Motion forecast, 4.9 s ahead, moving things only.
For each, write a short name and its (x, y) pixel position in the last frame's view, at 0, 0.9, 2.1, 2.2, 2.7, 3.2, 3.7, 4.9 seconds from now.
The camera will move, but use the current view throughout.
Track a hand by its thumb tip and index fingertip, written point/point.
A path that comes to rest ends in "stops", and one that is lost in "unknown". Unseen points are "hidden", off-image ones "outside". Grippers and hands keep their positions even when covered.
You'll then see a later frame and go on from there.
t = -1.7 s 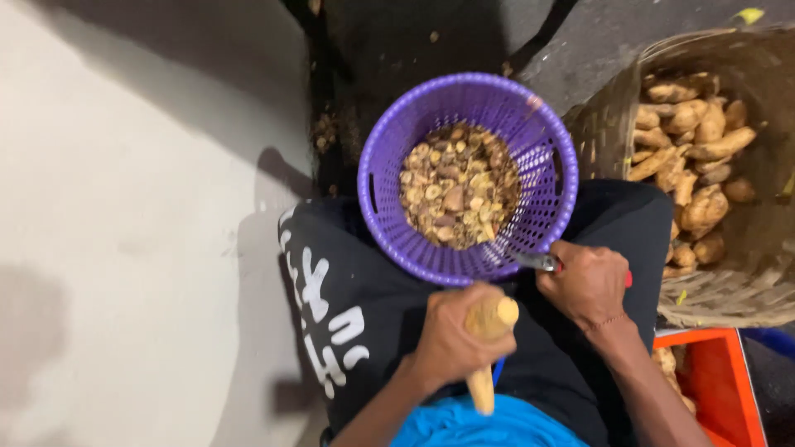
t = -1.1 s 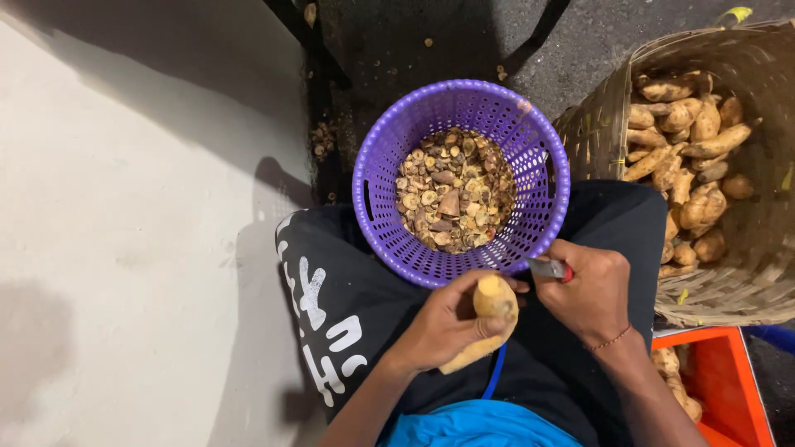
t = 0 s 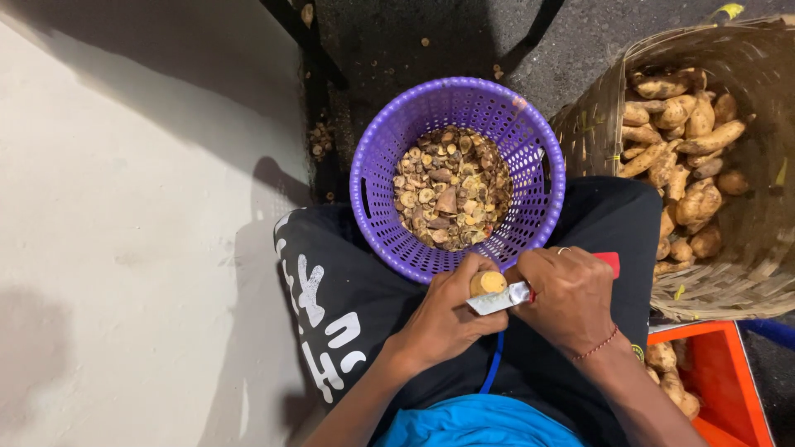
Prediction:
red utility knife: (537, 287) (535, 288) (560, 263) (549, 273) (527, 284) (529, 285) (572, 268) (542, 288)
curved sweet potato: (487, 296) (481, 293) (478, 288) (474, 281) (478, 277) (480, 280) (483, 292) (479, 311)
left hand: (512, 316)/(495, 280) (496, 317)/(488, 280) (493, 299)/(480, 270) (483, 296)/(474, 265) (489, 297)/(478, 268) (489, 305)/(480, 272) (493, 308)/(484, 273) (495, 307)/(484, 287)
right hand: (524, 272)/(536, 288) (520, 269)/(534, 287) (543, 256)/(554, 266) (537, 267)/(547, 277) (516, 280)/(526, 281) (515, 276)/(531, 283) (559, 264)/(570, 275) (529, 273)/(538, 286)

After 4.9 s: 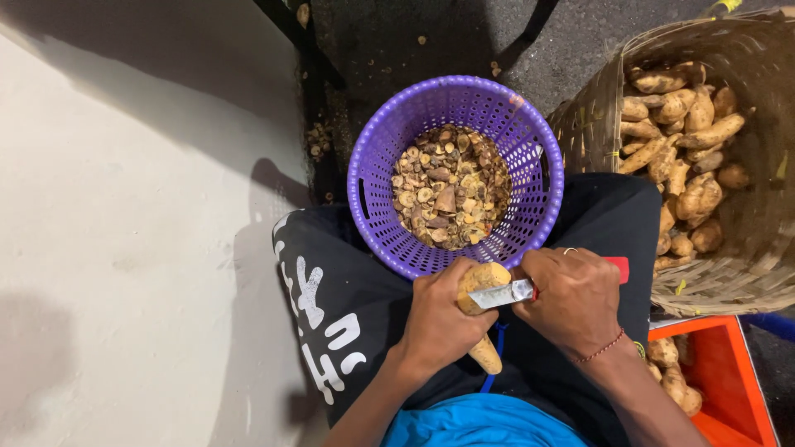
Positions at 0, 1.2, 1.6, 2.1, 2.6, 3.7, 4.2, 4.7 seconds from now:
red utility knife: (539, 287) (533, 287) (531, 288) (561, 262) (524, 288) (556, 263) (575, 277) (745, 289)
curved sweet potato: (476, 310) (476, 308) (476, 309) (474, 312) (472, 306) (464, 301) (464, 268) (628, 238)
left hand: (492, 306)/(481, 286) (487, 302)/(478, 285) (487, 302)/(479, 285) (486, 303)/(473, 288) (480, 301)/(473, 279) (482, 284)/(476, 271) (467, 240)/(456, 227) (512, 282)/(509, 231)
right hand: (526, 272)/(536, 285) (520, 273)/(533, 287) (516, 276)/(532, 288) (551, 254)/(560, 267) (512, 275)/(527, 288) (534, 268)/(546, 279) (532, 251)/(503, 277) (705, 258)/(692, 266)

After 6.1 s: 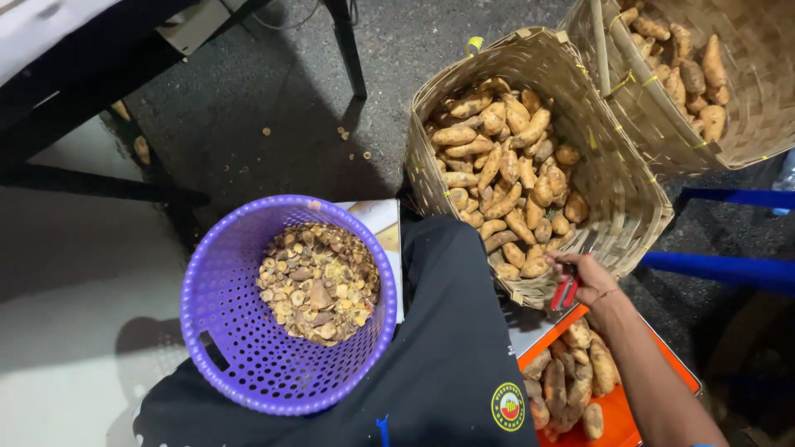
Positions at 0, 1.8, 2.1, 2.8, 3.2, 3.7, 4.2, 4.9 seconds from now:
red utility knife: (570, 279) (540, 222) (531, 244) (481, 297) (357, 413) (362, 383) (376, 356) (382, 332)
tapered pale sweet potato: hidden (530, 208) (527, 210) (446, 224) (285, 368) (260, 369) (271, 379) (292, 446)
right hand: (557, 257)/(548, 252) (519, 214)/(531, 221) (523, 215)/(530, 226) (466, 265)/(437, 258) (334, 385)/(313, 401) (331, 351)/(314, 363) (350, 331)/(338, 329) (344, 323)/(370, 360)

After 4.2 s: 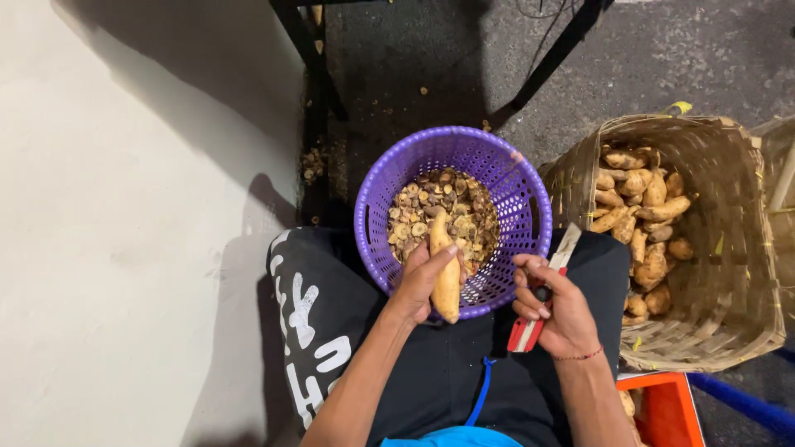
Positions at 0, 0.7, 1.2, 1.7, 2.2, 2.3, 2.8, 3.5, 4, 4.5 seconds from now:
red utility knife: (543, 293) (569, 275) (531, 298) (534, 301) (548, 299) (547, 293) (541, 288) (577, 280) (530, 306) (530, 308)
tapered pale sweet potato: (443, 266) (469, 316) (476, 330) (475, 341) (470, 331) (460, 318) (469, 261) (476, 331) (467, 336) (469, 339)
left hand: (459, 245)/(455, 242) (510, 294)/(497, 307) (512, 323)/(501, 347) (507, 339)/(495, 354) (501, 317)/(493, 342) (483, 290)/(482, 310) (441, 255)/(461, 239) (514, 316)/(504, 305) (507, 325)/(495, 320) (507, 324)/(494, 321)
right hand: (531, 263)/(515, 257) (534, 253)/(541, 292) (509, 275)/(532, 300) (512, 293)/(525, 296) (529, 282)/(542, 305) (526, 277)/(541, 305) (514, 267)/(503, 260) (545, 255)/(545, 296) (505, 283)/(521, 305) (512, 294)/(525, 307)

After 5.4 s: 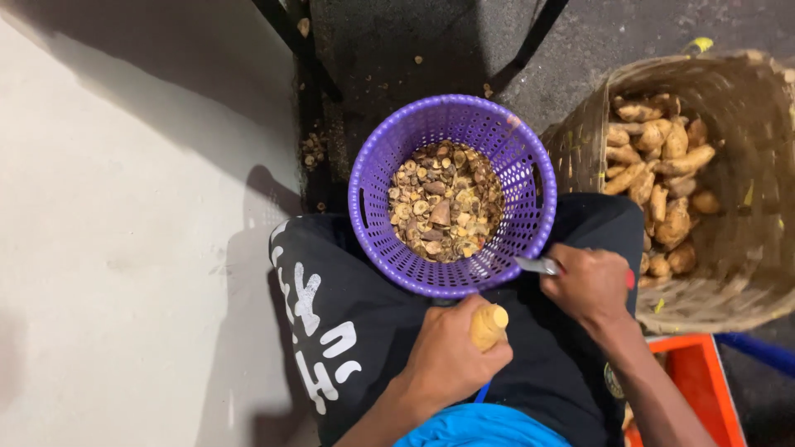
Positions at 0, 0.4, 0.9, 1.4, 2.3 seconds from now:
red utility knife: (562, 269) (552, 288) (530, 295) (546, 280) (536, 305)
tapered pale sweet potato: (482, 335) (470, 323) (471, 321) (480, 324) (464, 254)
left hand: (502, 338)/(491, 322) (501, 313)/(481, 313) (503, 318)/(493, 311) (503, 333)/(483, 325) (429, 227)/(453, 212)
right hand: (554, 269)/(563, 273) (534, 276)/(543, 285) (522, 278)/(531, 297) (526, 279)/(535, 277) (499, 286)/(479, 287)

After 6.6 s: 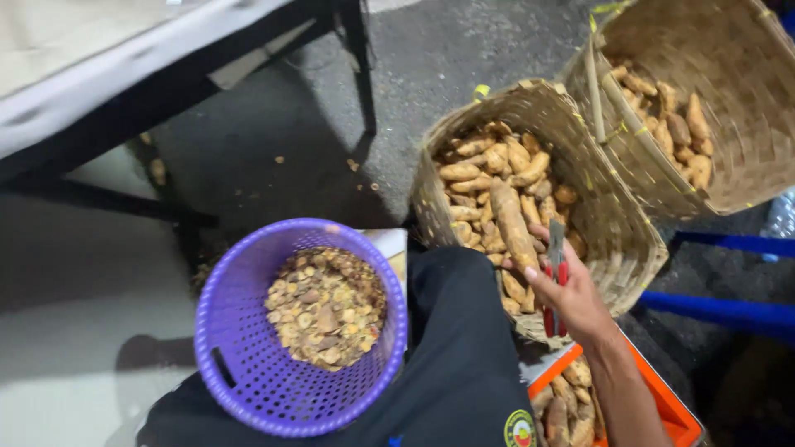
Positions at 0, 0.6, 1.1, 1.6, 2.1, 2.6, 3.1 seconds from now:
red utility knife: (555, 279) (381, 434) (358, 394) (360, 361) (339, 320) (338, 325) (327, 354)
long brownish sweet potato: (514, 231) (264, 394) (288, 427) (329, 391) (319, 371) (322, 379) (311, 400)
right hand: (521, 272)/(525, 226) (347, 445)/(344, 441) (323, 387)/(320, 347) (323, 362)/(325, 342) (302, 319)/(327, 344) (303, 323)/(330, 350) (286, 367)/(294, 357)

